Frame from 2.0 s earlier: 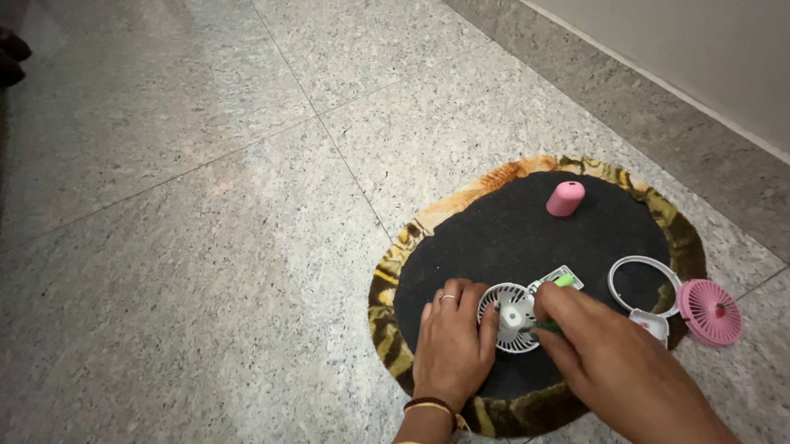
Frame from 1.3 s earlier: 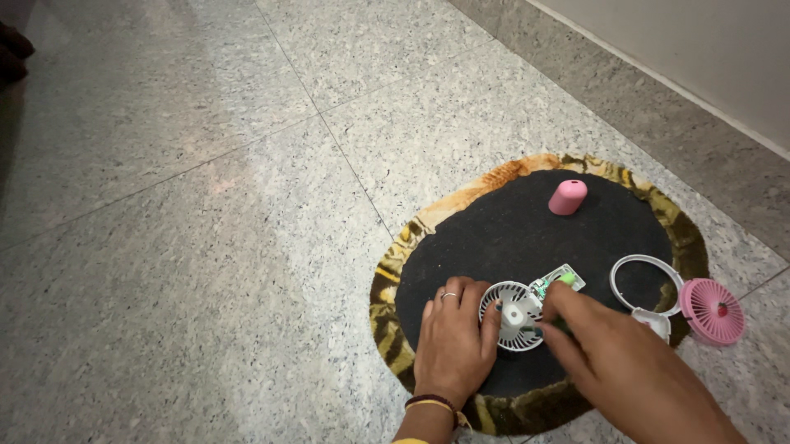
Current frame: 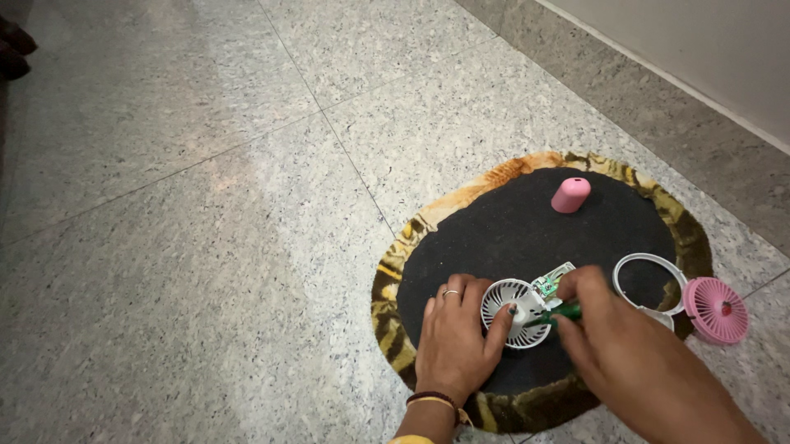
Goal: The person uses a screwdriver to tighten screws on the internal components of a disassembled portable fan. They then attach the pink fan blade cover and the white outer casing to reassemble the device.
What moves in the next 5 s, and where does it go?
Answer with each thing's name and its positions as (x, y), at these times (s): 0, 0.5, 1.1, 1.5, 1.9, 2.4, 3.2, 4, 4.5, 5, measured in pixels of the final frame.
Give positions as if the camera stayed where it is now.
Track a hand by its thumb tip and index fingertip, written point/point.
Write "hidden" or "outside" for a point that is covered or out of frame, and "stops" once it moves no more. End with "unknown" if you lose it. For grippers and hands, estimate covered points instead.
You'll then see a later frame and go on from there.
green-handled screwdriver: (555, 314) (551, 317) (541, 324) (552, 320) (542, 325) (545, 322) (542, 323) (547, 321) stops
right hand: (560, 325)/(576, 302) (564, 335)/(554, 312) (561, 333)/(540, 316) (569, 337)/(578, 316) (566, 349)/(567, 335) (572, 346)/(566, 323) (581, 352)/(565, 324) (572, 343)/(569, 320) (567, 330)/(564, 304) (572, 333)/(559, 312)

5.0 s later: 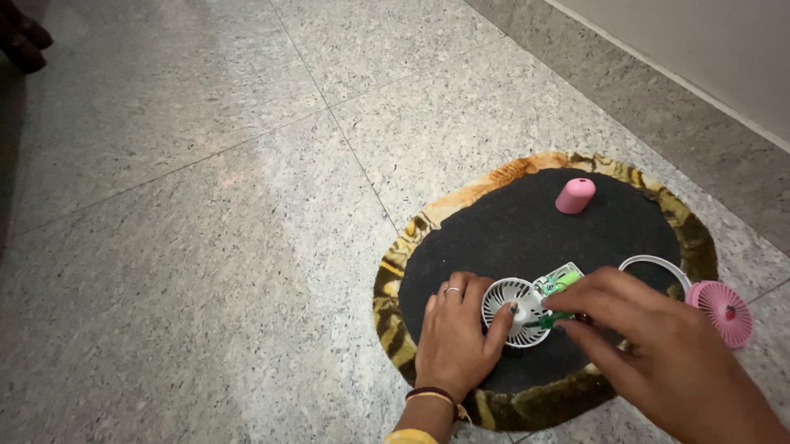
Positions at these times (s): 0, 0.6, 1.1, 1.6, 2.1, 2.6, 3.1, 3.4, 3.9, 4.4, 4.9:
green-handled screwdriver: (552, 319) (551, 321) (554, 316) (635, 265) (622, 279) (629, 277) (622, 280) (613, 284) (616, 275) (614, 279) (624, 282)
white fan body with circuit board and green battery: (527, 305) (526, 305) (528, 304) (538, 308) (539, 311) (536, 310) (544, 317) (544, 317) (551, 323) (553, 329) (546, 324)
left hand: (508, 310)/(491, 287) (509, 310)/(491, 285) (506, 307)/(490, 286) (492, 301)/(495, 284) (493, 299)/(495, 288) (528, 328)/(501, 291) (534, 334)/(512, 295) (535, 334)/(509, 297) (563, 387)/(506, 291) (548, 375)/(514, 302) (534, 374)/(504, 295)
right hand: (575, 335)/(562, 313) (575, 339)/(554, 317) (565, 331)/(588, 322) (689, 267)/(703, 253) (667, 271)/(677, 259) (677, 269)/(683, 257) (653, 272)/(665, 258) (634, 274)/(651, 269) (642, 271)/(657, 259) (646, 274)/(661, 261) (653, 273)/(667, 265)

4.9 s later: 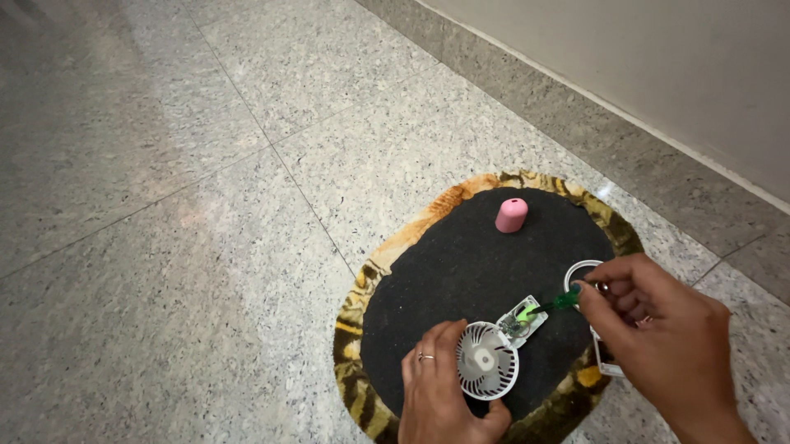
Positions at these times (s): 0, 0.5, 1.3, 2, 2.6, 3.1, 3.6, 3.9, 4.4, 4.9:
green-handled screwdriver: (560, 302) (576, 294) (573, 294) (565, 299) (561, 297) (558, 300) (548, 302) (548, 301) (540, 300) (541, 303)
right hand: (584, 291)/(596, 281) (604, 286)/(616, 276) (595, 285)/(607, 278) (584, 289)/(597, 281) (578, 289)/(592, 284) (576, 287)/(591, 284) (567, 293)/(580, 286) (572, 293)/(582, 282) (559, 293)/(570, 284) (561, 295)/(575, 287)

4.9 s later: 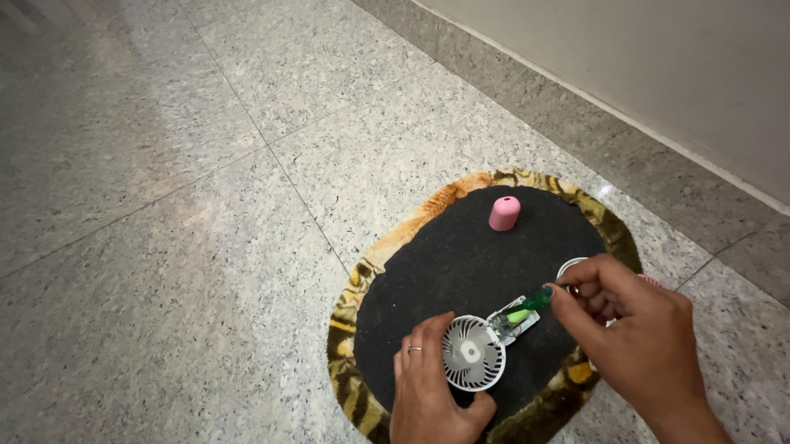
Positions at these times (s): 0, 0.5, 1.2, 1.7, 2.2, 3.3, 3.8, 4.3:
green-handled screwdriver: (535, 301) (569, 283) (574, 303) (562, 305) (588, 286) (526, 338) stops
white fan body with circuit board and green battery: (484, 344) (488, 348) (495, 353) (492, 354) (484, 350) (465, 359) stops
left hand: (477, 395)/(446, 317) (474, 399)/(456, 322) (473, 412)/(473, 338) (469, 409)/(471, 335) (474, 395)/(447, 320) (447, 399)/(438, 323) stops
right hand: (553, 293)/(568, 284) (611, 270)/(615, 263) (608, 283)/(614, 283) (599, 283)/(605, 282) (635, 259)/(632, 259) (500, 360)/(497, 334) stops

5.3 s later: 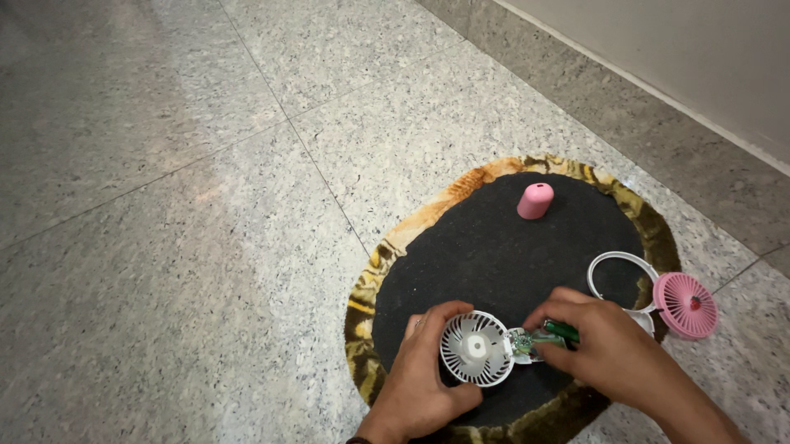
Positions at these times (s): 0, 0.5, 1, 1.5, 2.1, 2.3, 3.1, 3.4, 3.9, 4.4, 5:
right hand: (531, 351)/(528, 324) (529, 349)/(526, 320) (528, 352)/(525, 331) (534, 355)/(528, 333) (526, 351)/(520, 325) (527, 350)/(522, 327) (528, 350)/(521, 326) (531, 350)/(525, 328) (546, 338)/(540, 323) (538, 339)/(533, 322) (536, 331)/(529, 313)

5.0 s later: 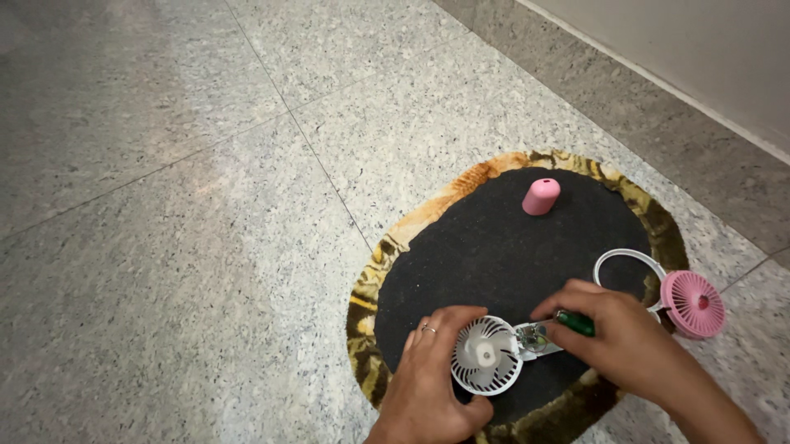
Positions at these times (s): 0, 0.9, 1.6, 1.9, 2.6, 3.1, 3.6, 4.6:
white fan body with circuit board and green battery: (500, 352) (501, 345) (494, 330) stops
left hand: (480, 397)/(477, 312) (484, 391)/(471, 306) (480, 374)/(462, 292) (472, 365)/(453, 284) (491, 362)/(454, 285) (487, 361)/(457, 286) (479, 366)/(458, 288) (478, 368)/(458, 290)
right hand: (541, 330)/(534, 312) (544, 331)/(528, 306) (531, 325)/(521, 298) (533, 322)/(525, 295) (533, 318)/(524, 293) (534, 316)/(529, 298) (533, 320)/(531, 306) (525, 329)/(520, 302)

